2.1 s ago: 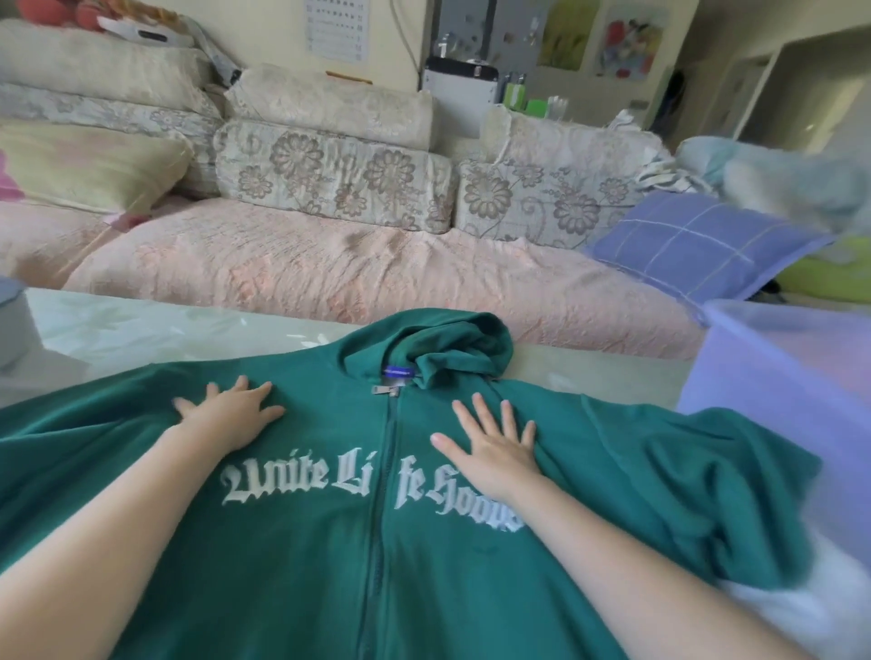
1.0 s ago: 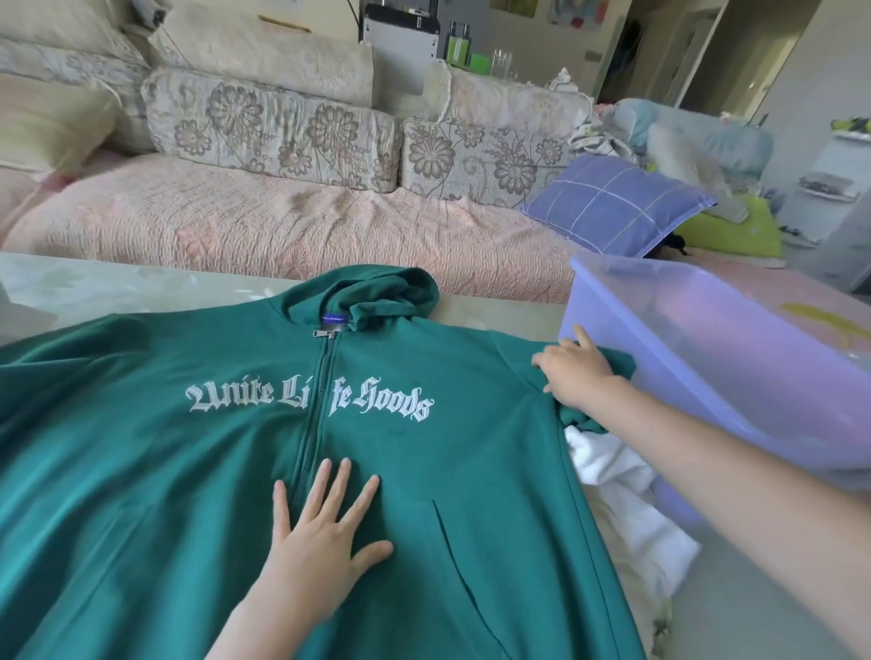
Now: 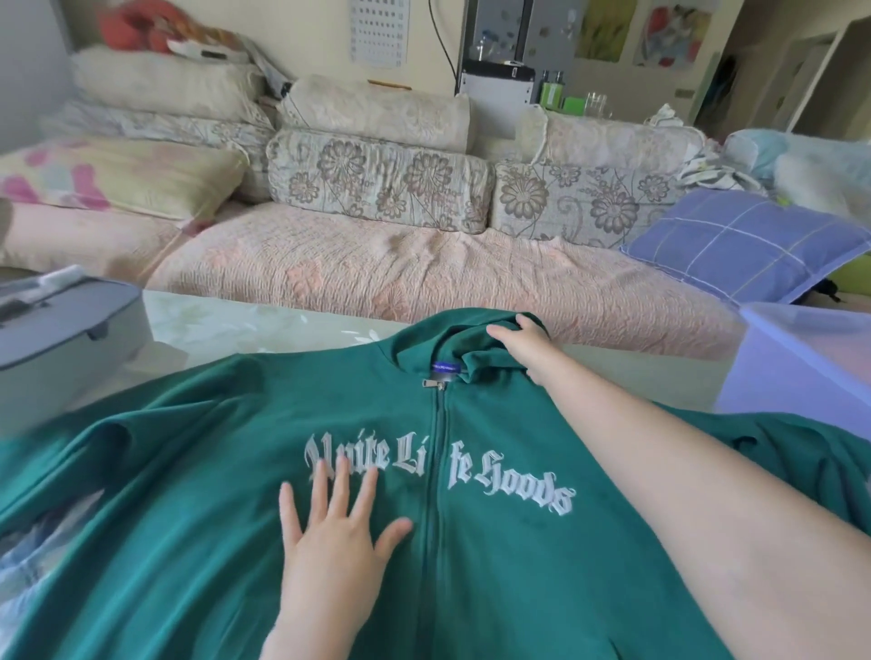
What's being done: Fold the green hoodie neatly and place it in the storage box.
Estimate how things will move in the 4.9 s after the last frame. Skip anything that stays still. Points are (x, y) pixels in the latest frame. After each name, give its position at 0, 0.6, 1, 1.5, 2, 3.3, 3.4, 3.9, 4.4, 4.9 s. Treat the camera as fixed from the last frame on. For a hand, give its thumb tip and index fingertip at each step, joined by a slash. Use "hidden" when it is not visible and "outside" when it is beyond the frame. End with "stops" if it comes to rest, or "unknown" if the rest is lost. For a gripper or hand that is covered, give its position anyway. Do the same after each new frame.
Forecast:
green zip-up hoodie: (433, 538) (436, 539) (431, 546) (423, 564) (435, 537) (423, 565) (425, 570) (428, 584) (423, 590) (428, 582)
left hand: (407, 497)/(381, 522) (406, 493)/(385, 487) (326, 448)/(296, 409) (389, 503)/(375, 480) (399, 503)/(478, 478) (380, 483)/(374, 465) (379, 475)/(372, 470) (428, 609)/(491, 533) (350, 632)/(374, 606) (377, 627)/(419, 607)
right hand: (484, 324)/(512, 319) (485, 289)/(493, 285) (460, 524)/(452, 479) (471, 545)/(506, 563) (481, 633)/(474, 577) (562, 491)/(553, 501) (581, 493)/(564, 503) (490, 645)/(483, 607) (528, 628)/(536, 543) (510, 651)/(525, 623)

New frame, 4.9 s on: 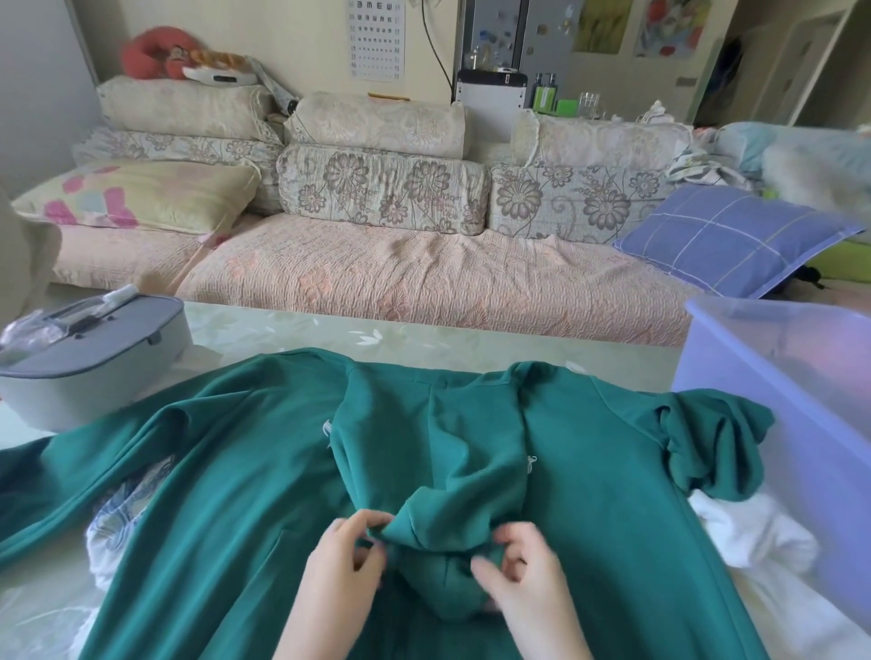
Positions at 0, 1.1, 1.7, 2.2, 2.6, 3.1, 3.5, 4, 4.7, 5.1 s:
green zip-up hoodie: (425, 538) (439, 521) (439, 521) (442, 492) (429, 500) (425, 506) (415, 518) (439, 517) (452, 512) (460, 503)
left hand: (375, 547)/(405, 529) (447, 478)/(435, 447) (523, 535)/(499, 475) (487, 529)/(477, 487) (437, 410)/(444, 403) (509, 464)/(505, 444) (433, 398)/(458, 437) (389, 418)/(392, 378) (346, 386)/(344, 359) (349, 382)/(348, 384)
right hand: (474, 563)/(485, 544) (438, 492)/(442, 456) (622, 434)/(612, 400) (737, 420)/(722, 400) (553, 412)/(523, 369) (575, 459)/(579, 445) (481, 434)/(471, 432) (690, 492)/(644, 446) (677, 449)/(621, 454) (612, 379)/(582, 359)

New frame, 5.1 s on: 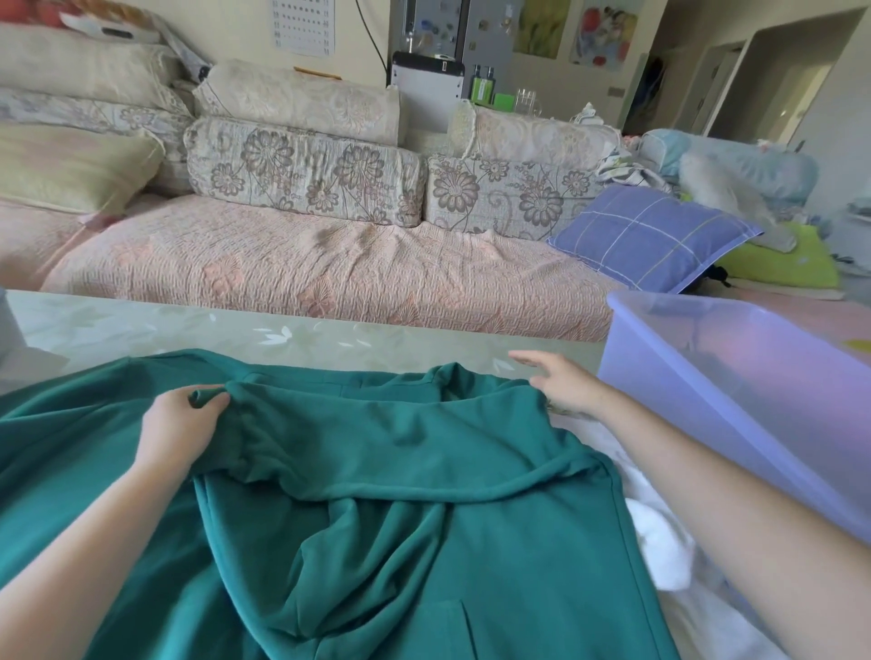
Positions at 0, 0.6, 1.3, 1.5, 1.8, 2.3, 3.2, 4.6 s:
green zip-up hoodie: (374, 524) (366, 522) (370, 522) (357, 529) (342, 521) (315, 522) (185, 547) (285, 533)
left hand: (228, 392)/(229, 396) (224, 382)/(226, 368) (316, 439)/(301, 387) (308, 463)/(289, 410) (209, 409)/(169, 382) (251, 422)/(258, 388) outside (137, 452)/(114, 383)
right hand: (536, 380)/(506, 358) (533, 356)/(529, 344) (511, 452)/(526, 414) (501, 471)/(508, 427) (459, 451)/(467, 405) (423, 470)/(438, 427) outside (442, 415)/(463, 405)

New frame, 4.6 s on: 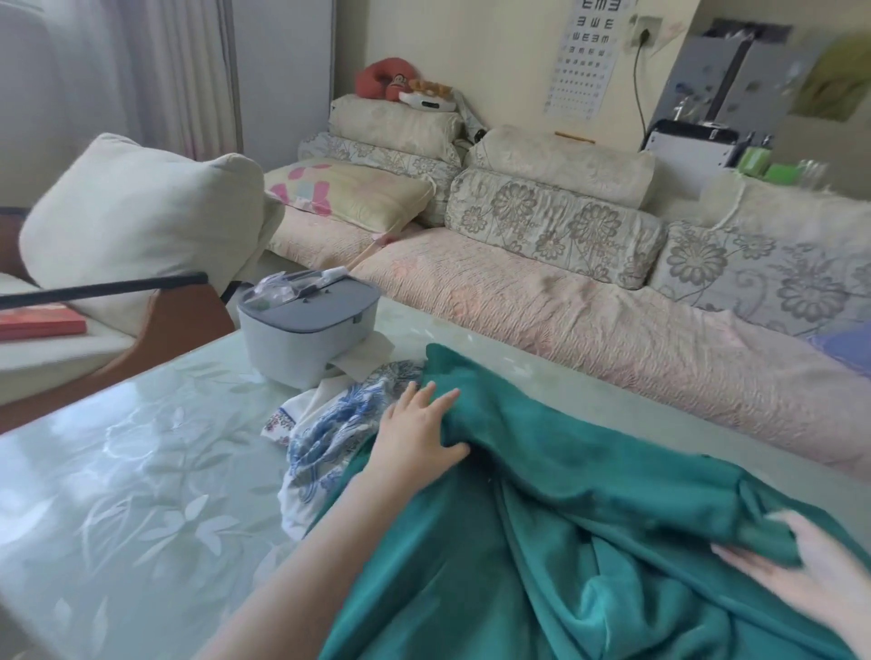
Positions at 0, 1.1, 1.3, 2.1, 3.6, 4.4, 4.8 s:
green zip-up hoodie: (558, 558) (571, 555) (554, 536) (498, 526) (579, 635) (580, 586) (730, 649)
left hand: (464, 439)/(455, 380) (406, 413)/(410, 399) (401, 418)/(389, 416) (377, 414)/(387, 382) (337, 523)/(330, 530) (404, 594)/(425, 499) outside/(672, 565)
right hand: (752, 517)/(739, 509) (668, 481)/(672, 450) (525, 401)/(530, 390) (444, 361)/(450, 344) (437, 429)/(448, 445) (418, 416)/(443, 394) (632, 458)/(649, 400)

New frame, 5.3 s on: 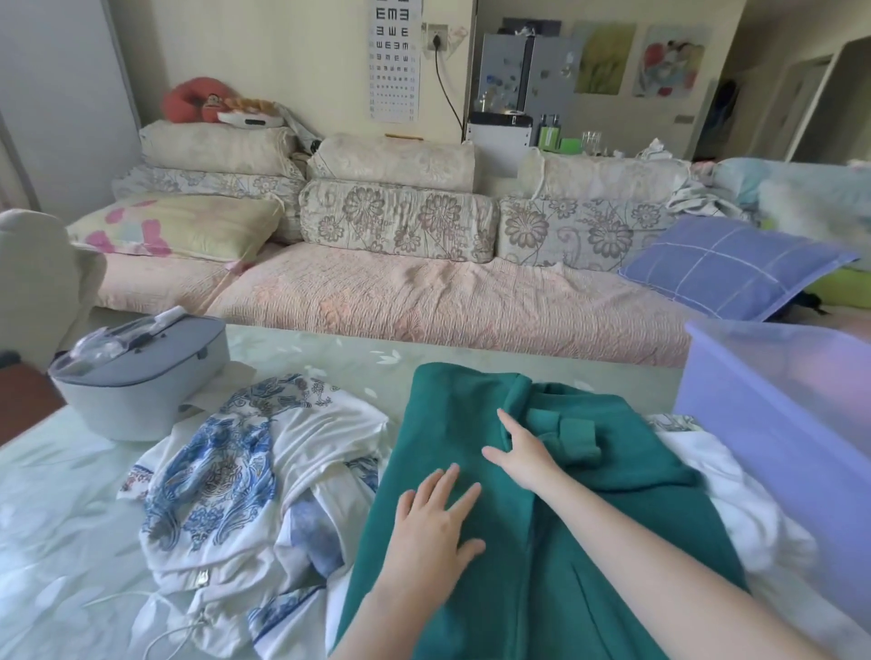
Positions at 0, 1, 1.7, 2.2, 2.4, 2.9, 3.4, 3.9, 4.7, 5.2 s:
green zip-up hoodie: (531, 524) (533, 543) (548, 603) (553, 602) (547, 587) (547, 574) (541, 556) (538, 547) (538, 547) (531, 543)
left hand: (492, 568)/(483, 524) (509, 560)/(475, 504) outside outside outside outside outside outside (454, 505)/(441, 450) (476, 517)/(456, 459)
right hand: (483, 445)/(501, 406) (480, 449)/(487, 425) (471, 655)/(529, 580) outside outside outside outside outside/(501, 651) (503, 439)/(526, 418) (517, 442)/(519, 429)

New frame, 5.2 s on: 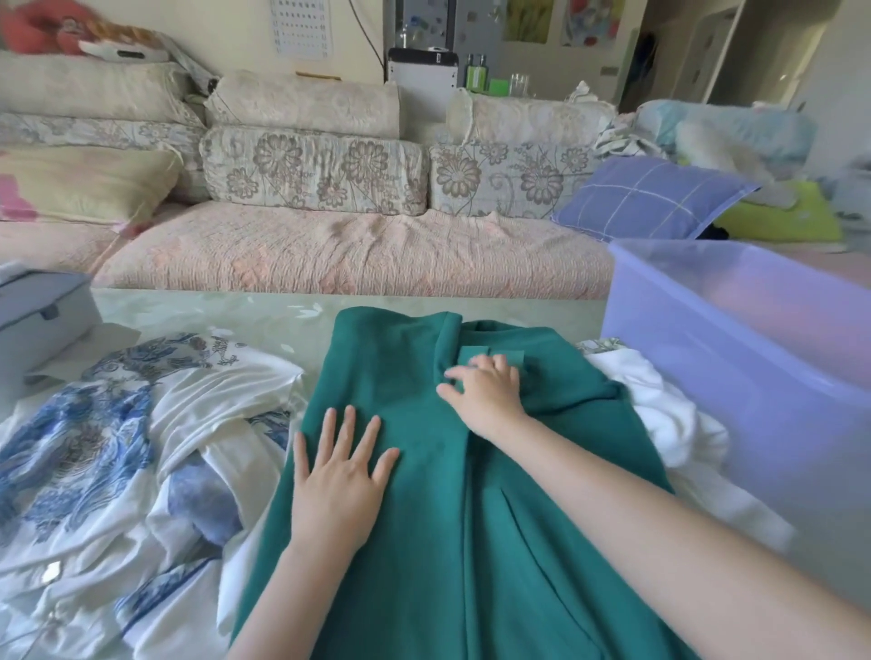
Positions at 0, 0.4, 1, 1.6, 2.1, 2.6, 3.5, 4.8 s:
green zip-up hoodie: (470, 483) (471, 477) (464, 475) (411, 479) (421, 477) (416, 471) (421, 537) (401, 552)
left hand: (392, 456)/(376, 402) (480, 453)/(458, 391) (475, 460)/(457, 403) (344, 375)/(348, 358) (413, 424)/(422, 401) (388, 433)/(395, 383) (387, 542)/(447, 486) outside
right hand: (442, 378)/(446, 366) (584, 368)/(616, 381) (559, 379)/(557, 385) (370, 386)/(377, 369) (468, 368)/(463, 366) (413, 299)/(423, 277) (523, 631)/(528, 589) outside

